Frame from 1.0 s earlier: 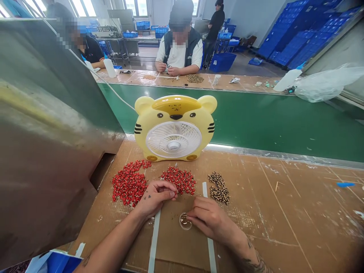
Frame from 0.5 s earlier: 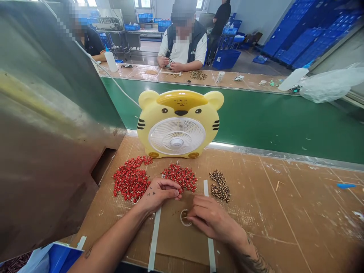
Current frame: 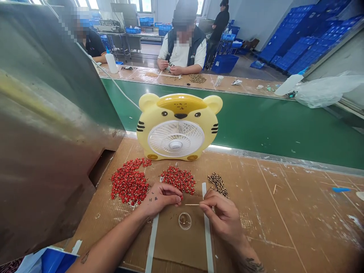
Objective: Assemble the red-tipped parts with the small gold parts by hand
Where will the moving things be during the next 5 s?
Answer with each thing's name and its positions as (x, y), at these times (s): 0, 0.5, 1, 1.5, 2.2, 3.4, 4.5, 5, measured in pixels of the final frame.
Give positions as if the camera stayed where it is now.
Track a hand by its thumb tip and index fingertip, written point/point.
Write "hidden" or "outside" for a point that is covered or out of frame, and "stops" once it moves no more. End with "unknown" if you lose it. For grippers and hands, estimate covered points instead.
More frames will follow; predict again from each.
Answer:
thin wooden applicator stick: (192, 205) (191, 202) (191, 202) (190, 209) (184, 221) stops
left hand: (182, 200)/(183, 197) (184, 203)/(184, 200) (184, 202)/(184, 200) (183, 199)/(182, 195) (184, 200)/(182, 196) (183, 199)/(182, 195) (180, 193)/(179, 190) (180, 193)/(179, 189)
right hand: (203, 205)/(202, 209) (200, 204)/(199, 207) (201, 203)/(199, 208) (197, 210)/(197, 214) (188, 218)/(190, 225) (197, 207)/(201, 213) (214, 191)/(211, 195) (211, 189)/(208, 192)

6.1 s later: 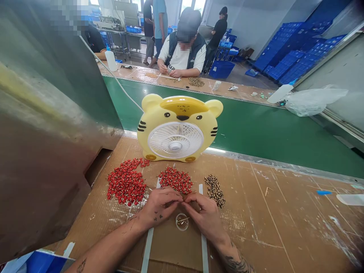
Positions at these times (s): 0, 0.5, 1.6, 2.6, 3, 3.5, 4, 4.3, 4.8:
small red-tipped part: hidden hidden hidden hidden hidden (160, 178) (177, 194) (178, 195) (179, 198)
left hand: (180, 201)/(187, 203) (179, 200)/(186, 202) (180, 197)/(179, 195) (145, 174)/(149, 173) (145, 175)/(150, 178) (159, 179)/(163, 179) (175, 194)/(175, 192) (177, 197)/(177, 194) (179, 199)/(179, 195)
right hand: (184, 201)/(185, 204) (187, 202)/(185, 205) (186, 200)/(185, 197) (185, 219)/(185, 216) (185, 218)/(187, 221) (184, 220)/(184, 222) (185, 218)/(187, 222) (185, 217)/(188, 223) (189, 218)/(190, 224)

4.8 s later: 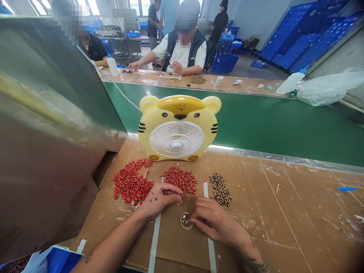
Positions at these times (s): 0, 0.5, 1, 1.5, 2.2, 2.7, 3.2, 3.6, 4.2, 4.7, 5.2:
thin wooden applicator stick: (188, 221) (193, 201) (193, 200) (192, 201) (187, 218) (186, 222) (196, 206) (196, 205) (188, 219) stops
small red-tipped part: (183, 196) (185, 199) (185, 199) (184, 199) (183, 196) (184, 199) (187, 203) (186, 203) (183, 197) stops
left hand: (182, 198)/(183, 194) (186, 201)/(186, 198) (186, 202)/(186, 199) (186, 202)/(186, 199) (184, 199)/(184, 195) (185, 200)/(185, 196) (188, 203)/(189, 202) (187, 203)/(188, 202) (184, 198)/(184, 195) stops
right hand: (193, 217)/(195, 223) (203, 201)/(202, 206) (203, 200)/(203, 206) (202, 200)/(207, 210) (189, 216)/(190, 222) (191, 218)/(194, 225) (205, 206)/(204, 210) (206, 204)/(207, 210) (214, 184)/(210, 180) (210, 180)/(209, 182) (211, 185)/(210, 186)

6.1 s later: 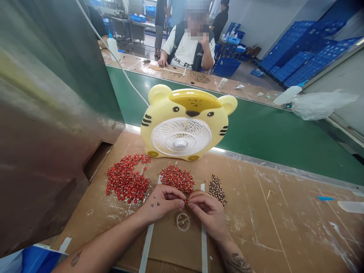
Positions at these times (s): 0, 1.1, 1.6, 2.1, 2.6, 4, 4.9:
thin wooden applicator stick: (184, 221) (184, 221) (184, 221) (184, 220) (182, 222) (182, 224) (192, 203)
left hand: (187, 205)/(187, 201) (182, 199)/(186, 199) (167, 174)/(172, 172) (146, 169)/(149, 171) (144, 176)/(148, 177) (181, 202)/(182, 196) (184, 202)/(183, 198)
right hand: (190, 203)/(189, 205) (187, 200)/(184, 201) (193, 199)/(189, 198) (186, 217)/(186, 219) (185, 221)/(186, 223) (185, 219)/(188, 226) (202, 204)/(200, 210)

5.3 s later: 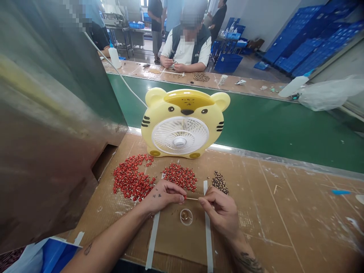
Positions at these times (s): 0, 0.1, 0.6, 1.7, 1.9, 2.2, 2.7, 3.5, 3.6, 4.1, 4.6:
thin wooden applicator stick: (193, 199) (192, 199) (186, 215) stops
small gold part: hidden hidden hidden (193, 188) (186, 192) (187, 192) (188, 196) (187, 195) (187, 196) hidden hidden
left hand: (186, 200)/(186, 196) (186, 200)/(186, 196) (185, 198)/(185, 194) (185, 195)/(185, 192) (185, 195)/(187, 191) (185, 194)/(188, 192) (181, 196)/(190, 198) (185, 194)/(187, 195) (185, 195)/(187, 196) (176, 180)/(180, 181) (166, 174)/(173, 171)
right hand: (201, 198)/(202, 206) (202, 197)/(205, 207) (209, 184)/(207, 184) (196, 189)/(193, 189) (189, 194)/(184, 193) (189, 194)/(187, 194) (188, 196)/(189, 199) (190, 196)/(191, 195) (190, 196)/(191, 196) (193, 187)/(189, 186) (186, 191)/(179, 177)

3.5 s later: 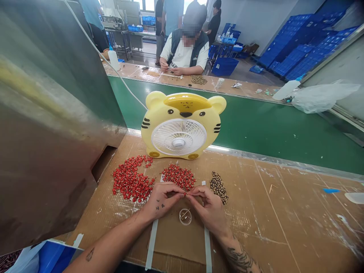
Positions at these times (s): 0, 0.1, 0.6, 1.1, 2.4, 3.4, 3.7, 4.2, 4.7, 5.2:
small red-tipped part: hidden hidden hidden hidden hidden hidden hidden (177, 191) (179, 197) (181, 200)
left hand: (184, 195)/(187, 195) (184, 195)/(186, 196) (175, 180)/(180, 181) (166, 175)/(172, 172) (167, 177)/(171, 176) (152, 179)/(156, 185) (151, 178)/(155, 184) (175, 193)/(175, 192) (178, 199)/(178, 195) (181, 201)/(181, 197)
right hand: (189, 196)/(191, 195) (189, 196)/(191, 196) (192, 188)/(188, 186) (185, 191)/(178, 178) (174, 186)/(173, 167) (188, 209)/(187, 208) (188, 210)/(189, 213) (186, 215)/(190, 220) (186, 214)/(192, 222) (190, 214)/(193, 222)

